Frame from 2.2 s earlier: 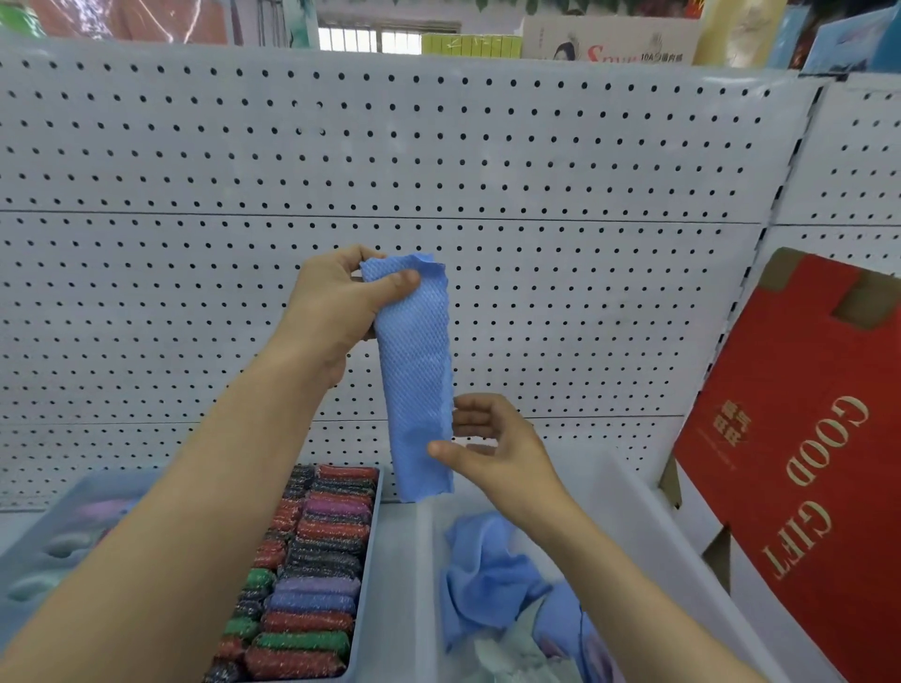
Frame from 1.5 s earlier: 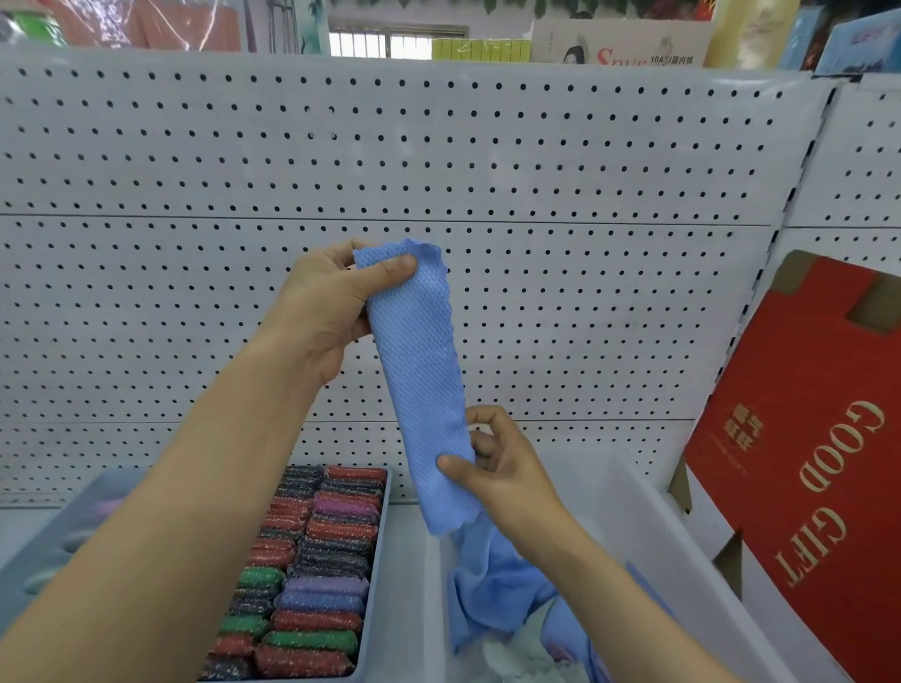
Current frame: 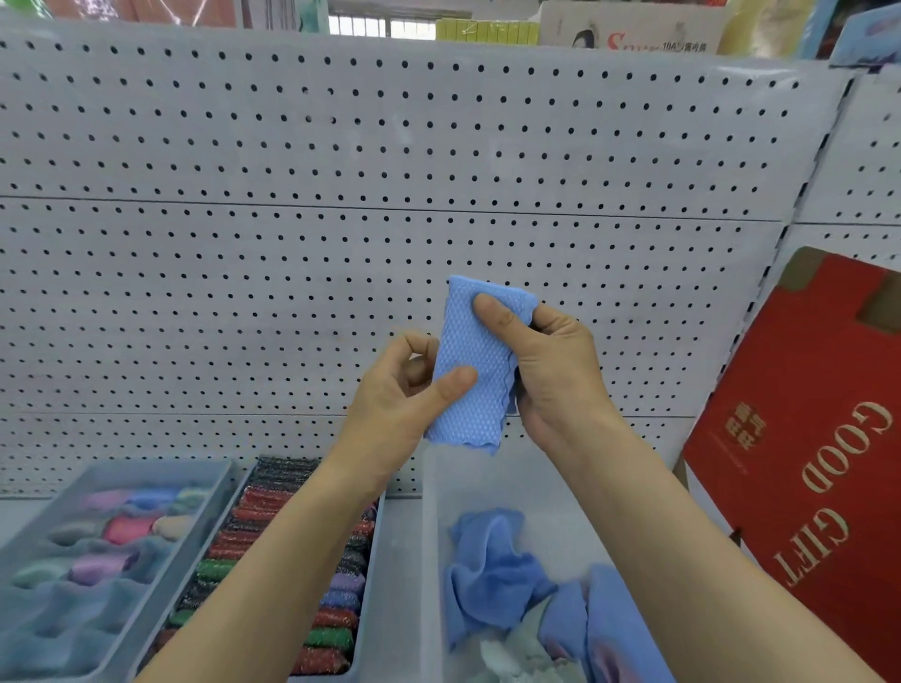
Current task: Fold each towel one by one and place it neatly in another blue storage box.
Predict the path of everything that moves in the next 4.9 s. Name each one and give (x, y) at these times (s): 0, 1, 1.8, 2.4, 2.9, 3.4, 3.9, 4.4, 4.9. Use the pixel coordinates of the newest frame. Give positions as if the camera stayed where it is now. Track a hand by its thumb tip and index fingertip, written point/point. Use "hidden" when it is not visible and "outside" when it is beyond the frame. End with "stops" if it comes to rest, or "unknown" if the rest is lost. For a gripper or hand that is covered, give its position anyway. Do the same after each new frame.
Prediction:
blue cloth towel: (479, 363) (471, 389) (498, 416) (414, 399) (125, 490) (133, 544) (130, 564) (138, 565) (138, 565)
left hand: (469, 372)/(450, 366) (465, 412)/(452, 352) (476, 398)/(474, 387) (403, 392)/(402, 378) (103, 482)/(102, 453) (26, 540)/(28, 541) (18, 537)/(19, 534) (34, 521)/(20, 511) (442, 499)/(443, 484)
right hand: (476, 304)/(477, 312) (478, 415)/(476, 369) (503, 406)/(497, 390) (418, 394)/(418, 370) (132, 499)/(146, 487) (145, 547)/(150, 531) (149, 569)/(147, 565) (142, 505)/(162, 486) (487, 512)/(489, 504)

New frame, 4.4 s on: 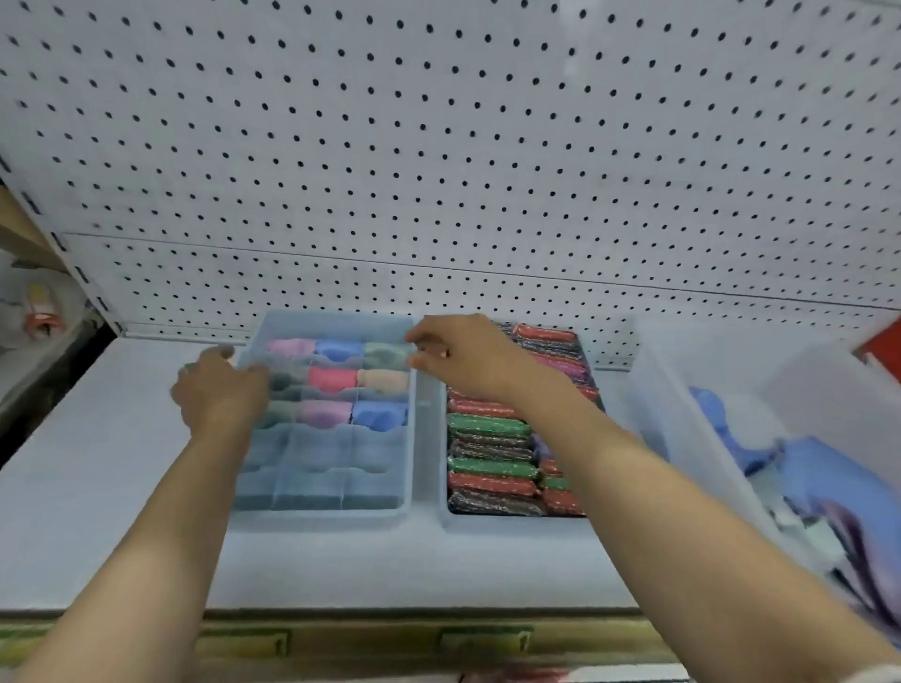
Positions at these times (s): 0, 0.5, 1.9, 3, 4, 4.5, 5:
blue cloth towel: (725, 430) (725, 430) (878, 348) outside outside outside outside
left hand: (259, 365)/(231, 354) (705, 374)/(688, 359) (898, 276)/(889, 271) (773, 206)/(772, 211) (865, 120)/(862, 117) outside (888, 194)/(877, 181)
right hand: (410, 357)/(408, 340) (743, 388)/(732, 381) (889, 292)/(886, 297) outside outside outside outside

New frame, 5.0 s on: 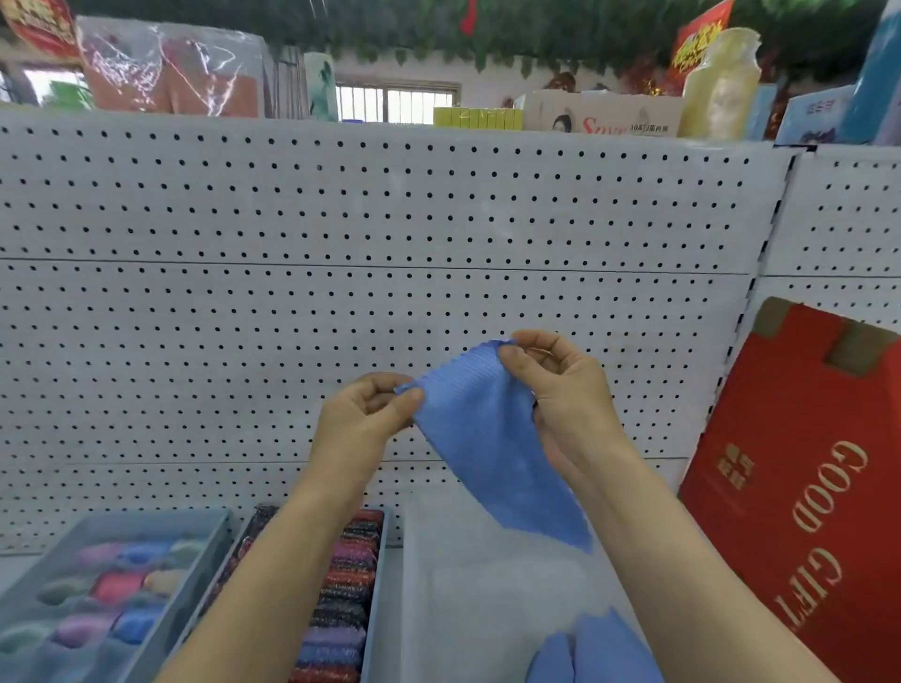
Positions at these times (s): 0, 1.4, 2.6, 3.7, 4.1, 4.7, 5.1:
blue cloth towel: (493, 439) (463, 477) (427, 495) (446, 447) (434, 464) (462, 486) (485, 468)
left hand: (425, 394)/(419, 386) (451, 389)/(436, 385) (405, 418)/(404, 423) (432, 471)/(403, 452) (421, 461)/(409, 426) (457, 452)/(448, 454) (469, 453)/(465, 440)
right hand: (497, 350)/(506, 341) (462, 390)/(454, 366) (411, 504)/(410, 483) (443, 393)/(432, 407) (443, 482)/(439, 432) (470, 461)/(467, 455) (489, 461)/(480, 441)

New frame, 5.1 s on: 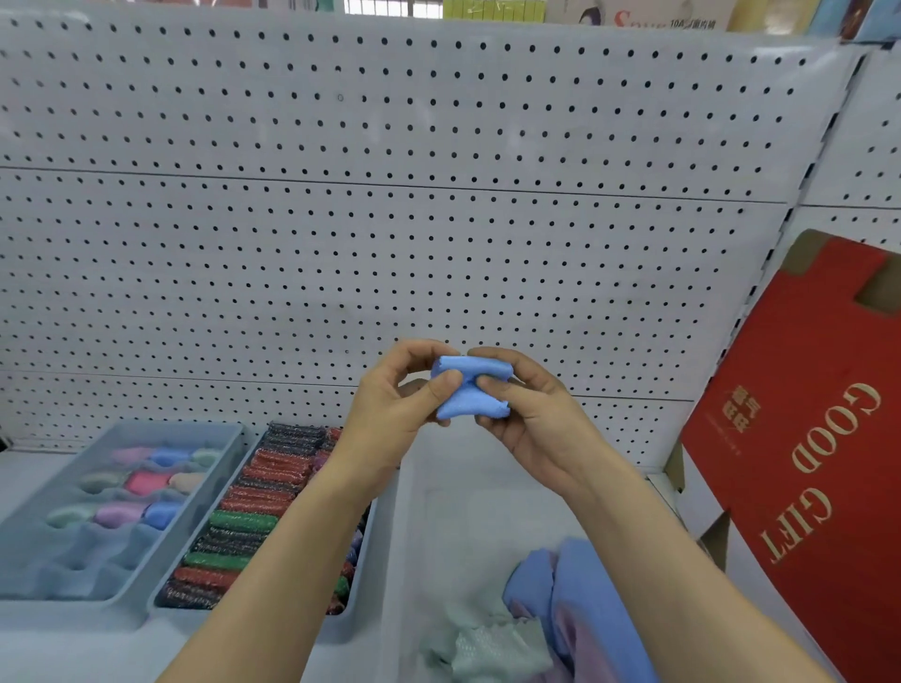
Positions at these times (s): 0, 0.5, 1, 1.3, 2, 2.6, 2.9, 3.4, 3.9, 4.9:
blue cloth towel: (472, 387) (395, 379) (87, 432) outside outside (3, 553) hidden hidden hidden (67, 544)
blue cloth towel: (598, 603) (598, 603) (598, 603) (598, 603) (598, 603) (598, 603) (598, 603) (598, 603) (611, 633) (469, 456)
left hand: (456, 371)/(454, 360) (394, 367)/(387, 347) (151, 421)/(149, 411) (6, 491)/(14, 490) (15, 519)/(35, 511) (11, 520)/(28, 513) (69, 454)/(58, 445) (440, 482)/(432, 470) (422, 482)/(411, 466) (472, 390)/(464, 368)
right hand: (477, 382)/(469, 362) (426, 368)/(429, 356) (153, 437)/(162, 431) (39, 523)/(52, 505) (35, 559)/(32, 558) (26, 555)/(51, 549) (89, 459)/(107, 444) (512, 516)/(519, 508) (569, 556)/(568, 550) (498, 381)/(496, 378)

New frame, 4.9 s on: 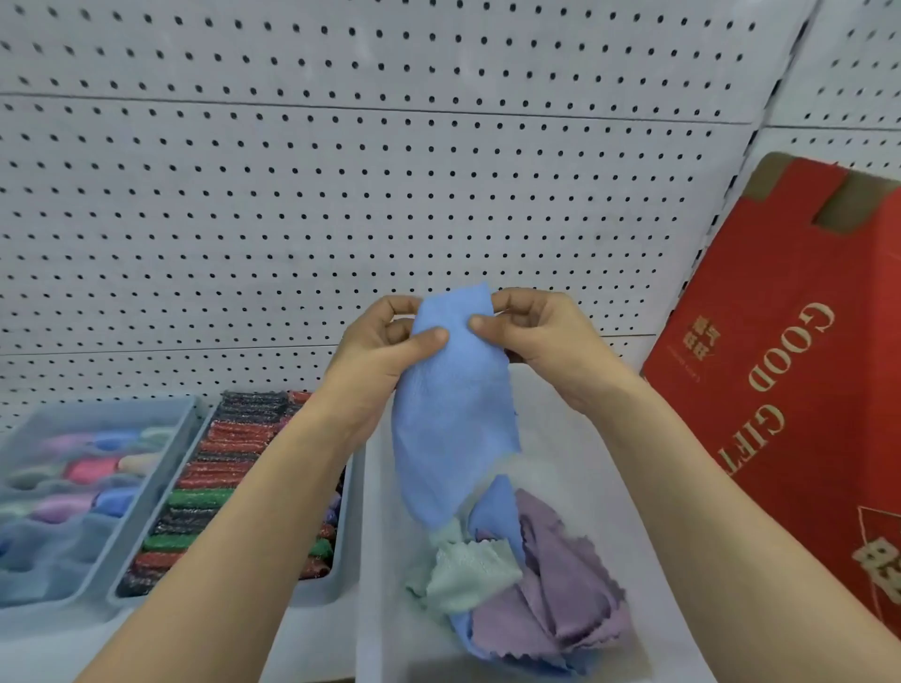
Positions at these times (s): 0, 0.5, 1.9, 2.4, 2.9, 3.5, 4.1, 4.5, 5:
blue cloth towel: (453, 404) (441, 394) (460, 396) (434, 338) (438, 359) (421, 247) (428, 262) (419, 333) (463, 310)
left hand: (448, 336)/(437, 314) (445, 317)/(429, 309) (438, 293)/(436, 292) (332, 234)/(356, 228) (420, 203)/(416, 196) (278, 164)/(294, 169) (297, 159)/(305, 169) (419, 214)/(424, 203) (438, 295)/(411, 240)
right hand: (475, 325)/(472, 323) (480, 282)/(483, 279) (506, 356)/(500, 359) (566, 300)/(552, 287) (499, 211)/(498, 206) (579, 181)/(549, 215) (575, 173)/(548, 197) (426, 225)/(432, 220) (468, 202)/(484, 187)

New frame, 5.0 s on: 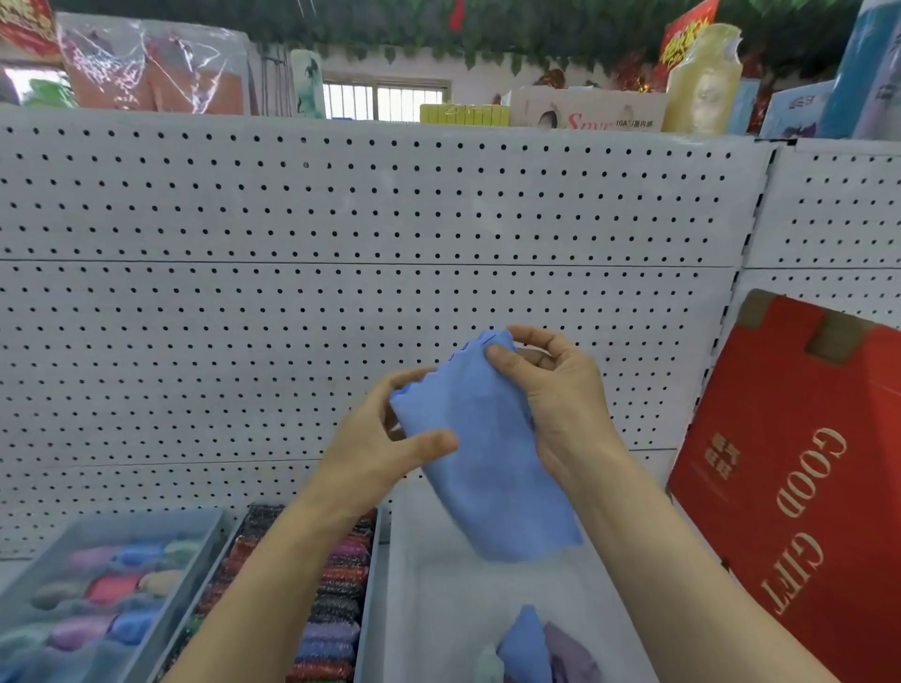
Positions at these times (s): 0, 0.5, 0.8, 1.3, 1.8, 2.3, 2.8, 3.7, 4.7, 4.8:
blue cloth towel: (489, 448) (448, 461) (484, 504) (439, 465) (423, 419) (421, 416) (408, 416) (397, 417) (410, 445) (411, 456)
left hand: (466, 434)/(441, 379) (396, 362)/(397, 363) (445, 378)/(451, 379) (454, 373)/(438, 364) (426, 332)/(407, 334) (414, 311)/(407, 308) (392, 303)/(379, 303) (378, 299)/(359, 301) (423, 346)/(408, 344) (412, 345)/(399, 345)
right hand: (489, 348)/(503, 333) (510, 377)/(505, 371) (473, 406)/(478, 396) (452, 375)/(454, 370) (425, 477)/(441, 462) (439, 502)/(435, 486) (434, 503)/(439, 523) (423, 515)/(434, 547) (407, 490)/(404, 438) (408, 501)/(397, 484)

